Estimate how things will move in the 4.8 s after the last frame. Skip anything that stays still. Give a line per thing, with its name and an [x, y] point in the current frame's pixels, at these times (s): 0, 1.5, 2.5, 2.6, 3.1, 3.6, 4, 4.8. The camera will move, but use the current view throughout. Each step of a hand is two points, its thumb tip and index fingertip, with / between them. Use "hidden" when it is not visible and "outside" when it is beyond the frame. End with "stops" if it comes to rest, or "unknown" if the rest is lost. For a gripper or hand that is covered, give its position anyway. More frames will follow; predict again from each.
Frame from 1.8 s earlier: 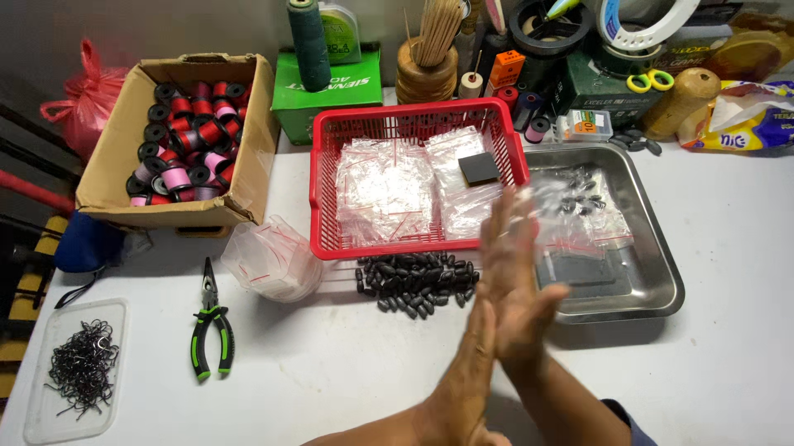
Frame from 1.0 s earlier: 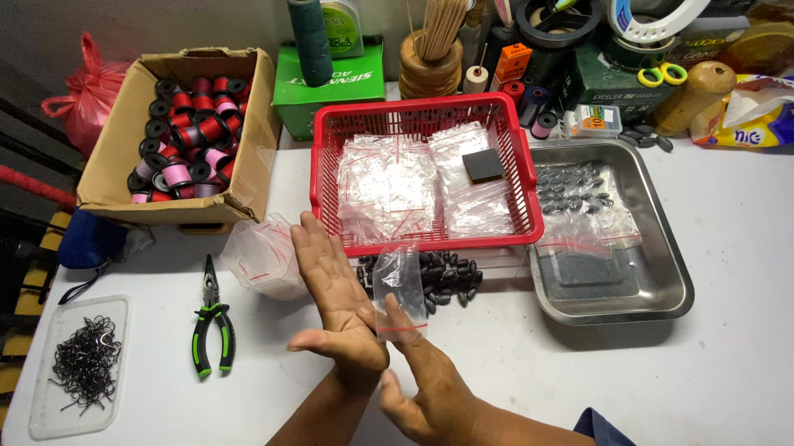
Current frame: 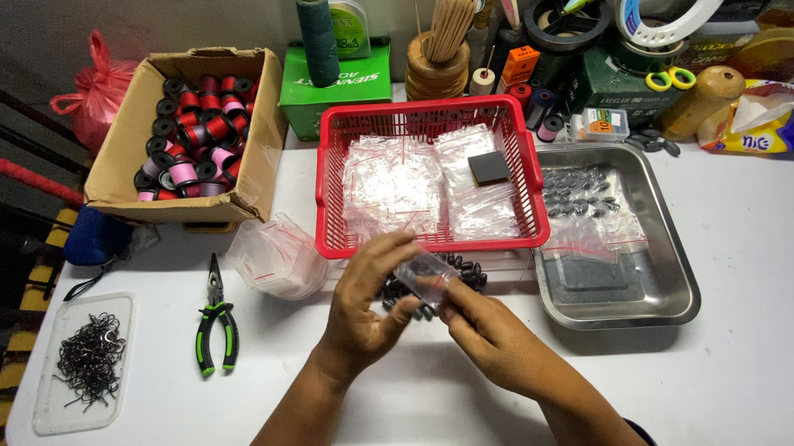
small clear zip bag with red stripe: [424, 278] [394, 278] [443, 313] [442, 315] [433, 310] [471, 317] [453, 290] [452, 296]
left hand: [416, 302]/[417, 249] [362, 241]/[413, 241] [428, 280]/[462, 282] [429, 281]/[460, 287] [418, 270]/[452, 278] [471, 318]/[491, 312] [448, 293]/[472, 286] [436, 290]/[437, 284]
right hand: [439, 311]/[412, 283] [474, 308]/[465, 297] [469, 283]/[468, 272] [461, 287]/[458, 274] [444, 300]/[437, 275] [495, 271]/[494, 266] [480, 279]/[474, 257] [453, 295]/[451, 291]

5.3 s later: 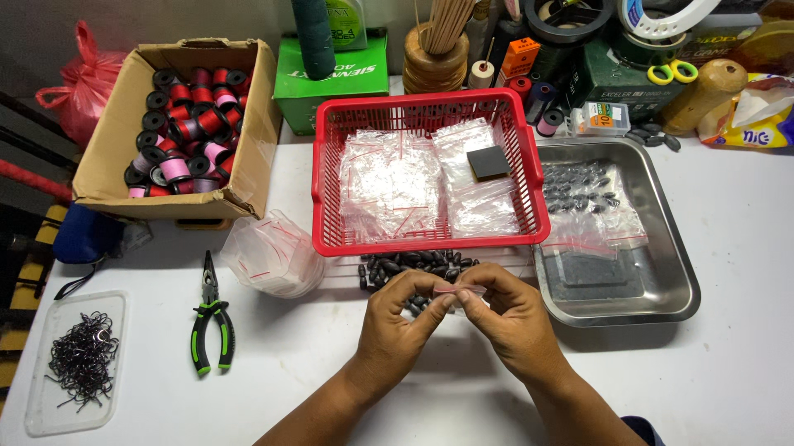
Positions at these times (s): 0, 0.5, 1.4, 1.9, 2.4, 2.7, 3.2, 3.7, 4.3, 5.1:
small clear zip bag with red stripe: [454, 297] [455, 301] [448, 304] [447, 306] [448, 305] [450, 307] [412, 285] [448, 305] [451, 307] [450, 313]
left hand: [454, 298]/[452, 292] [449, 297]/[443, 299] [447, 299]/[438, 302] [445, 299]/[437, 305] [441, 298]/[436, 302] [446, 298]/[442, 306] [396, 268]/[397, 272] [444, 300]/[440, 307] [440, 298]/[440, 302] [452, 304]/[447, 310]
right hand: [459, 294]/[459, 291] [452, 298]/[452, 294] [449, 301]/[449, 300] [450, 301]/[447, 302] [456, 298]/[454, 302] [453, 303]/[450, 303] [483, 288]/[479, 292] [448, 308]/[444, 309] [463, 305]/[457, 309] [456, 308]/[455, 319]

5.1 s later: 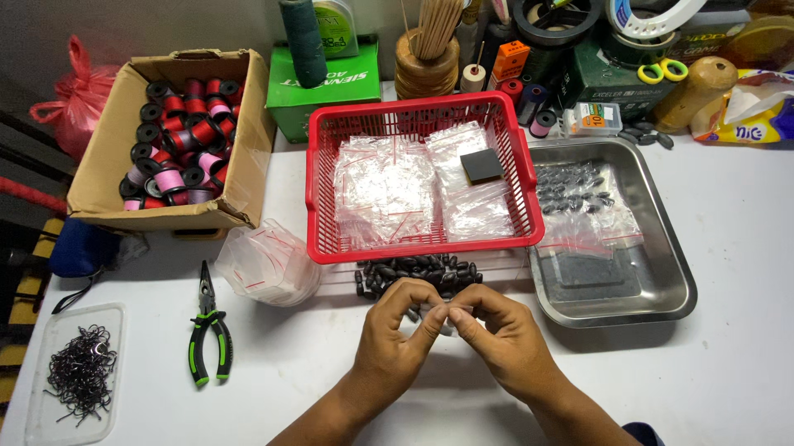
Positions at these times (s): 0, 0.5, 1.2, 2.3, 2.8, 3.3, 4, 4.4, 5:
small clear zip bag with red stripe: [444, 317] [447, 318] [446, 310] [480, 307] [492, 307] [490, 323] [567, 226] [558, 224] [565, 273]
dark oval fishing sinker: hidden hidden hidden [471, 306] [455, 319] [460, 325] hidden hidden [526, 298]
left hand: [446, 308]/[442, 315] [441, 313]/[426, 318] [445, 313]/[437, 314] [469, 339]/[460, 290] [463, 328]/[461, 316] [469, 334]/[460, 324] [468, 332]/[461, 316] [469, 333]/[464, 318] [530, 332]/[529, 295]
right hand: [451, 312]/[450, 323] [460, 315]/[452, 320] [462, 308]/[457, 312] [490, 303]/[487, 310] [479, 310]/[474, 314] [481, 325]/[464, 318] [579, 220]/[567, 218] [553, 207]/[539, 199] [557, 282]/[535, 284]

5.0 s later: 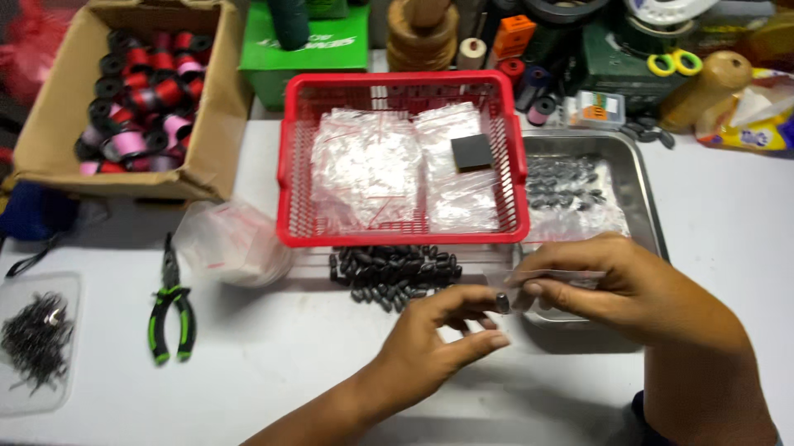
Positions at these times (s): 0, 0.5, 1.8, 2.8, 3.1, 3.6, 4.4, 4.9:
small clear zip bag with red stripe: [546, 280] [519, 284] [499, 288] [553, 230] [546, 228] [541, 228] [540, 235] hidden
dark oval fishing sinker: [502, 302] [481, 295] [461, 298] [542, 214] [539, 215] [533, 217] stops
left hand: [503, 338]/[506, 299] [490, 311]/[501, 317] [480, 310]/[489, 304] [497, 322]/[504, 309] [498, 323]/[506, 311] [501, 323]/[507, 313] [507, 330]/[512, 315] [512, 334]/[515, 320]
right hand: [536, 289]/[513, 289] [515, 289]/[498, 291] [490, 294]/[469, 302] [559, 214]/[543, 209] [547, 208]/[535, 195] [529, 267]/[524, 233] [527, 272]/[528, 228] [527, 274]/[526, 227]

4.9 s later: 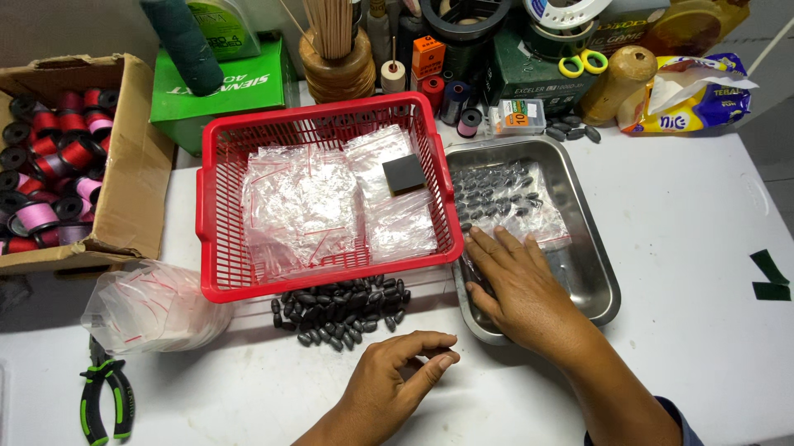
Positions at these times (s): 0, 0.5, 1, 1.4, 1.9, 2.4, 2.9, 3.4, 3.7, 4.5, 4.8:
small clear zip bag with red stripe: hidden hidden hidden [479, 234] [478, 246] [476, 258] stops
left hand: [452, 360]/[456, 342] [455, 363]/[458, 345] [458, 368]/[462, 351] [458, 368]/[462, 352] [463, 382]/[467, 361] [443, 394]/[447, 382] [197, 328]/[215, 319] [358, 345]/[360, 331] [384, 335]/[380, 332] [381, 345]/[376, 336] [365, 342]/[367, 324]
right hand: [471, 288]/[464, 241] [471, 287]/[462, 240] [471, 287]/[461, 240] [468, 286]/[455, 247] [470, 290]/[451, 246] [471, 275]/[462, 242] [505, 250]/[483, 232] [467, 254]/[449, 243] [487, 256]/[467, 244] [431, 264]/[450, 255] [454, 250]/[456, 252]

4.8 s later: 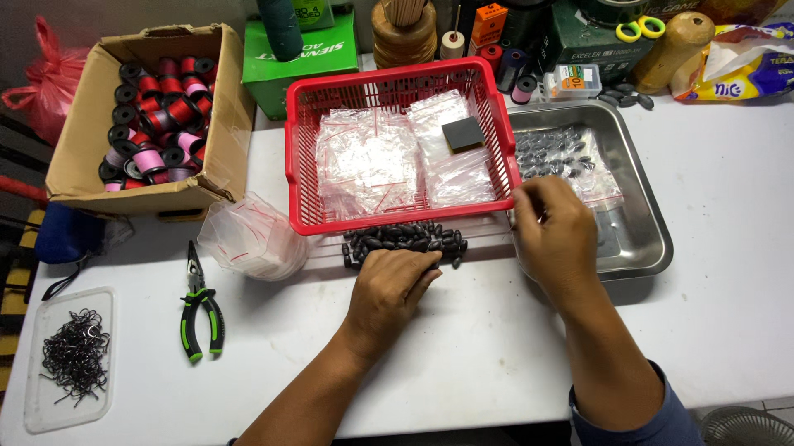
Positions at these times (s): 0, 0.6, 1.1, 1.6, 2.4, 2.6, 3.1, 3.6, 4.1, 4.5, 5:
dark oval fishing sinker: hidden [432, 223] [431, 237] [435, 241] [439, 242] [443, 250] [447, 253] [443, 254] stops
thin metal wire pin: hidden hidden [466, 232] [460, 232] [461, 238] [457, 252] [458, 259] [453, 268] [458, 278] stops
left hand: [438, 270]/[440, 254] [445, 232]/[435, 216] [434, 240]/[429, 231] [438, 251]/[432, 238] [440, 253]/[436, 240] [448, 258]/[440, 245] [449, 261]/[441, 249] [446, 260]/[443, 251] [445, 259]/[448, 256] [433, 253]/[439, 275] [451, 263]/[441, 253]
right hand: [518, 193]/[520, 195] [515, 203]/[502, 197] [485, 231]/[472, 228] [484, 234]/[471, 231] [486, 234]/[465, 239] [481, 239]/[464, 242] [474, 238]/[466, 257] [460, 242]/[457, 259] [472, 235]/[466, 258] [462, 245]/[459, 263] [464, 241]/[463, 264]

